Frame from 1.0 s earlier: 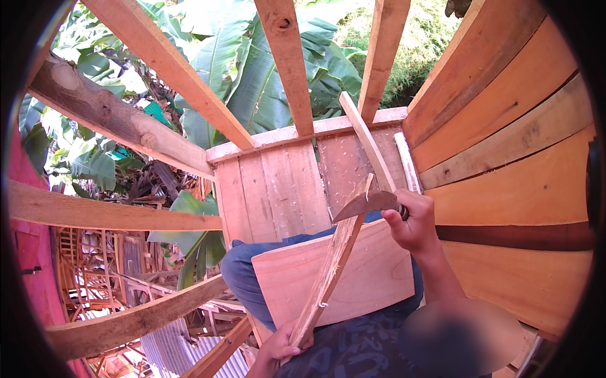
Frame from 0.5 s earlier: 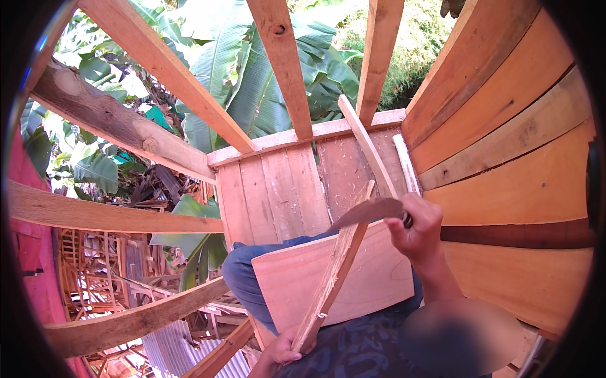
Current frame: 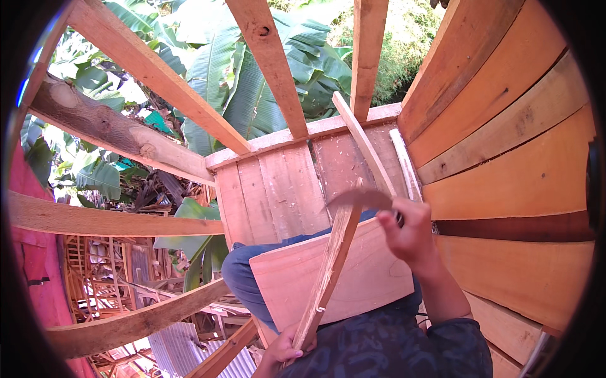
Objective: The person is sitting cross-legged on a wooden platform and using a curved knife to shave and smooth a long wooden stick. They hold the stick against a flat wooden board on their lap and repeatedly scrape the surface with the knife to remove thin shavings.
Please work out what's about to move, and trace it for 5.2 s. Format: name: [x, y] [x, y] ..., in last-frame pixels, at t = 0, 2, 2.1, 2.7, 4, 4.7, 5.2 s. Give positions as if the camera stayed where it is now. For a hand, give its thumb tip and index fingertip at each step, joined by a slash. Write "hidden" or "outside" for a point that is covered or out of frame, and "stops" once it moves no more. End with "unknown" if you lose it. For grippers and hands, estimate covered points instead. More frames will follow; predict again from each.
curved knife with wooden handle: [376, 199] [438, 119] [450, 122] [414, 166] [405, 228] [403, 226] [409, 217]
long rough wooden stick: [329, 269] [324, 276] [323, 273] [297, 264] [357, 244] [373, 243] [372, 239]
left hand: [299, 355]/[316, 333] [296, 357]/[312, 327] [294, 359]/[311, 329] [284, 346]/[307, 320] [333, 295]/[355, 277] [350, 309]/[359, 280] [357, 296]/[358, 271]
right hand: [383, 210]/[398, 221] [415, 143]/[420, 168] [431, 133]/[433, 161] [416, 179]/[416, 204] [404, 242]/[398, 243] [395, 237]/[412, 232] [404, 223]/[418, 229]

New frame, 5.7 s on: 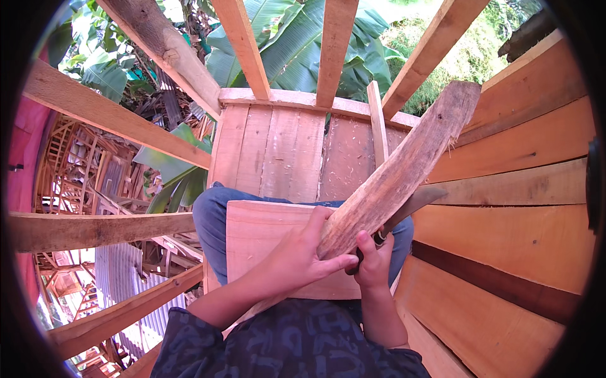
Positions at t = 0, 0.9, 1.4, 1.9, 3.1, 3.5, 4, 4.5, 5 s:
curved knife with wooden handle: [398, 216] [354, 235] [364, 229] [349, 247] [374, 229] [357, 235] [356, 237] [356, 236] [341, 257]
long rough wooden stick: [365, 210] [336, 205] [332, 207] [333, 211] [330, 216] [332, 213] [334, 209] [335, 212] [334, 215]
left hand: [354, 260]/[336, 214] [291, 284]/[280, 252] stops
right hand: [364, 230]/[358, 218] [349, 245]/[366, 248] [361, 234]/[388, 244] [346, 252]/[375, 262] [380, 239]/[398, 249] [355, 257]/[363, 258] [352, 262]/[352, 268] [356, 261]/[357, 271] [357, 267]/[362, 277]

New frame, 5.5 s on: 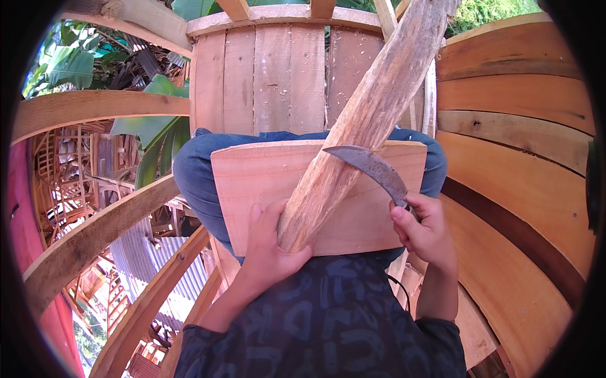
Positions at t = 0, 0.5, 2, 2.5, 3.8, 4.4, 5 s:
curved knife with wooden handle: [385, 176] [384, 208] [536, 169] [545, 174] [392, 187] [400, 170] [521, 158]
right hand: [389, 212]/[392, 220] [389, 244]/[391, 247] [514, 176]/[504, 179] [522, 170]/[510, 177] [388, 228]/[393, 229] [409, 203]/[400, 211] [504, 155]/[492, 156]

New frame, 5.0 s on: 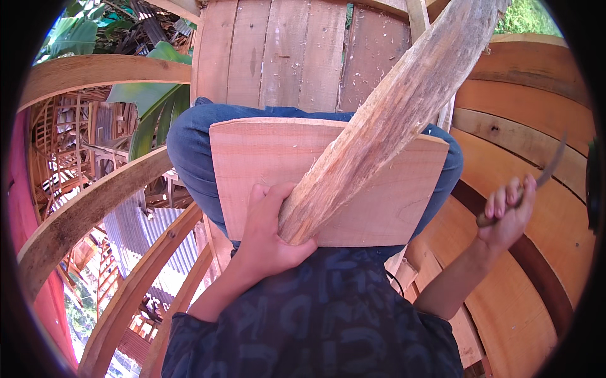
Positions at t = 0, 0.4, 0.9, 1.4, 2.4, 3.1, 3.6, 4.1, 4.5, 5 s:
curved knife with wooden handle: [541, 180] [512, 159] [539, 201] [537, 183] [413, 164] [456, 164] [452, 153] [429, 167] [450, 173] [362, 198]
long rough wooden stick: [365, 145] [374, 146] [373, 145] [372, 151] [366, 143] [391, 146] [374, 133] [350, 140] [366, 155] [366, 157]
left hand: [312, 234]/[299, 188] [311, 235]/[300, 190] [312, 233]/[299, 187] [310, 235]/[299, 190] [324, 227]/[301, 177] [367, 222]/[362, 159] [326, 229]/[296, 149] [280, 240]/[249, 216] [291, 242]/[266, 223] [291, 236]/[276, 216]
right hand: [525, 172]/[513, 169] [497, 174]/[486, 180] [530, 213]/[516, 216] [531, 194]/[517, 194] [377, 186]/[378, 146] [410, 186]/[423, 142] [399, 160]/[422, 160] [388, 194]/[403, 188] [417, 193]/[423, 194] [367, 220]/[374, 221]

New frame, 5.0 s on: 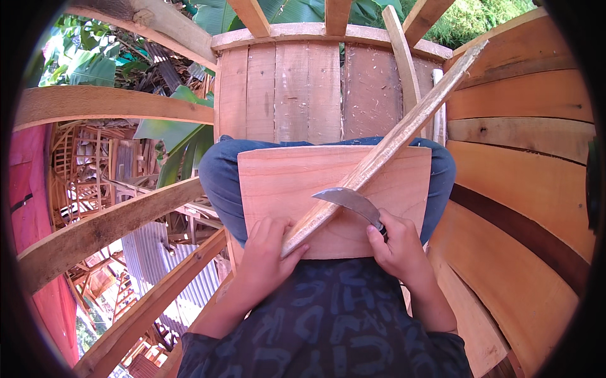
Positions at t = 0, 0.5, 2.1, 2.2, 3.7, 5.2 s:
curved knife with wooden handle: [364, 208] [354, 210] [367, 201] [364, 200] [361, 205] [399, 157]
long rough wooden stick: [363, 173] [361, 174] [368, 174] [368, 174] [373, 175] [351, 166]
left hand: [305, 247]/[291, 228] [314, 252]/[297, 236] [316, 255]/[303, 238] [315, 255]/[302, 237] [314, 257]/[302, 238] [299, 252]/[289, 232]
right hand: [369, 226]/[377, 228] [352, 222]/[377, 228] [366, 210]/[398, 219] [362, 210]/[394, 217] [357, 209]/[392, 212] [386, 181]/[402, 188]

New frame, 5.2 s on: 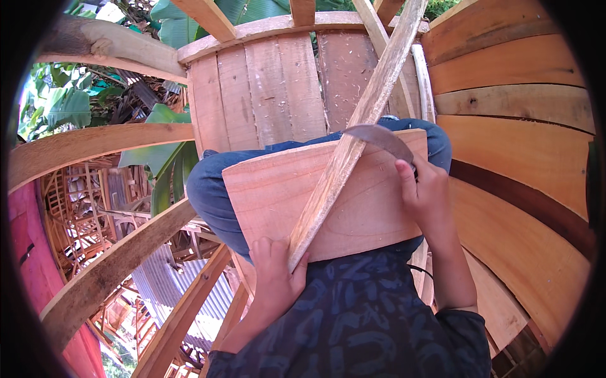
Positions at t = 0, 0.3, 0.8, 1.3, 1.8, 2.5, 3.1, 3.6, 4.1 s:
curved knife with wooden handle: [392, 145] [361, 173] [343, 196] [352, 189] [387, 185] [389, 194] [387, 195] [394, 187] [375, 207]
long rough wooden stick: [344, 161] [341, 158] [345, 156] [343, 158] [357, 155] [359, 159] [363, 164] [363, 159] [366, 167]
left hand: [305, 257]/[291, 239] [304, 256]/[287, 237] [303, 252]/[287, 233] [307, 252]/[290, 234] [313, 253]/[296, 233] [319, 254]/[301, 226] [320, 260]/[305, 229] stops
right hand: [383, 172]/[401, 176] [361, 191]/[383, 189] [364, 187]/[382, 182] [356, 203]/[381, 199] [403, 189]/[421, 191] [388, 208]/[415, 212] [385, 207]/[421, 206] [391, 193]/[427, 195] [381, 211]/[410, 214]

